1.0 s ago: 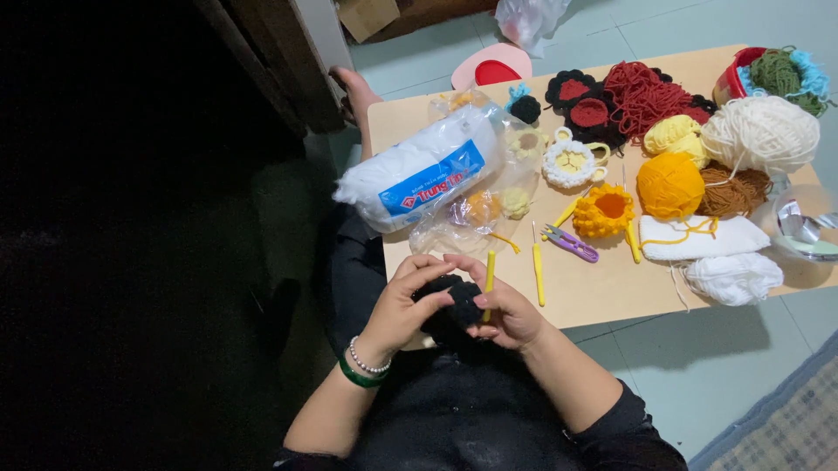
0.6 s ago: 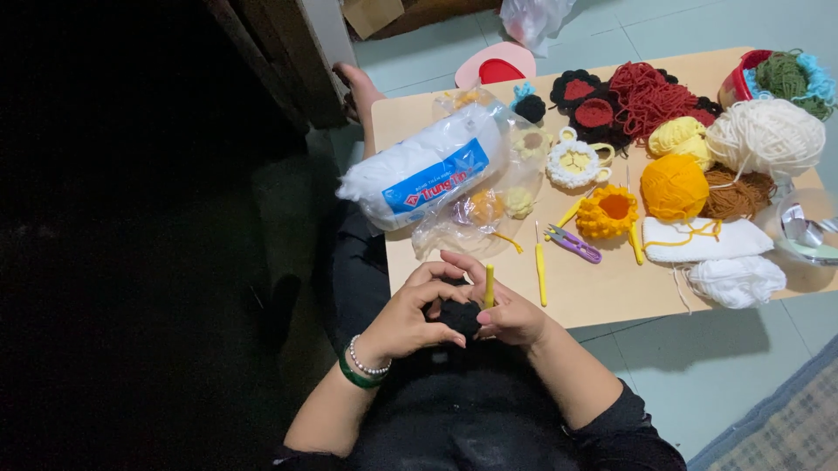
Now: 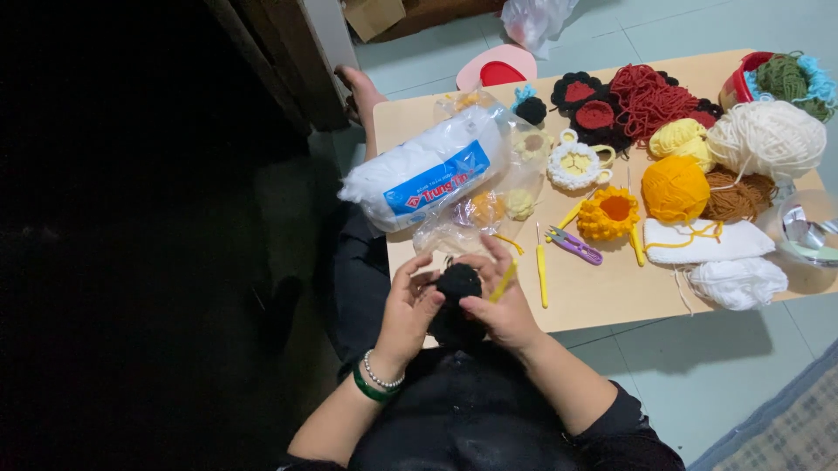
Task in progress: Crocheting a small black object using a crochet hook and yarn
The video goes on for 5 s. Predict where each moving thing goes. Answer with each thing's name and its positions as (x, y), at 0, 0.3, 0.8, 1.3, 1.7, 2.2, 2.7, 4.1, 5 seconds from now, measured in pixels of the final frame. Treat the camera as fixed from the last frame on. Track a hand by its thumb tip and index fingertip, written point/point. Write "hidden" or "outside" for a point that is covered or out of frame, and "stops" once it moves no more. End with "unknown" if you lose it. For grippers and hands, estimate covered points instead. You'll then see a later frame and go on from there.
small black crocheted ball: (458, 284) (456, 291) (451, 292) (447, 296) (451, 294) (495, 263) (506, 273) (508, 290) (512, 288)
yellow-handled crochet hook: (501, 284) (470, 315) (486, 305) (488, 313) (484, 308) (512, 272) (595, 266) (591, 281) (591, 281)
left hand: (440, 291)/(422, 252) (456, 305)/(446, 267) (449, 316)/(441, 269) (446, 309)/(443, 264) (447, 312)/(445, 267) (449, 288)/(444, 257) (463, 288)/(462, 269) (514, 301)/(506, 255) (533, 302)/(513, 254)
right hand: (459, 303)/(486, 233) (448, 311)/(484, 255) (451, 313)/(464, 268) (451, 324)/(460, 277) (457, 312)/(461, 276) (493, 289)/(503, 253) (571, 268)/(583, 241) (494, 313)/(516, 276) (499, 302)/(521, 273)

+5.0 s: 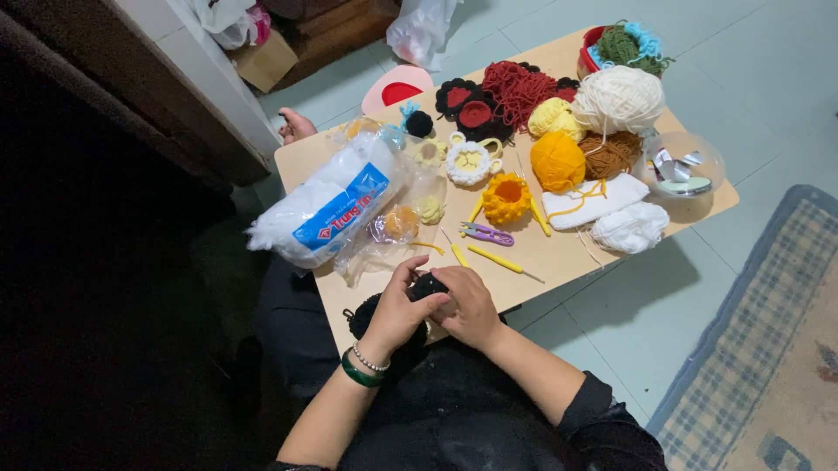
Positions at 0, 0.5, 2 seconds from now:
small black crocheted ball: (428, 288) (434, 267) (426, 274)
left hand: (446, 296)/(423, 256) (446, 284)/(404, 235) (445, 283)/(429, 258)
right hand: (423, 304)/(432, 272) (441, 284)/(441, 250) (451, 273)/(447, 265)

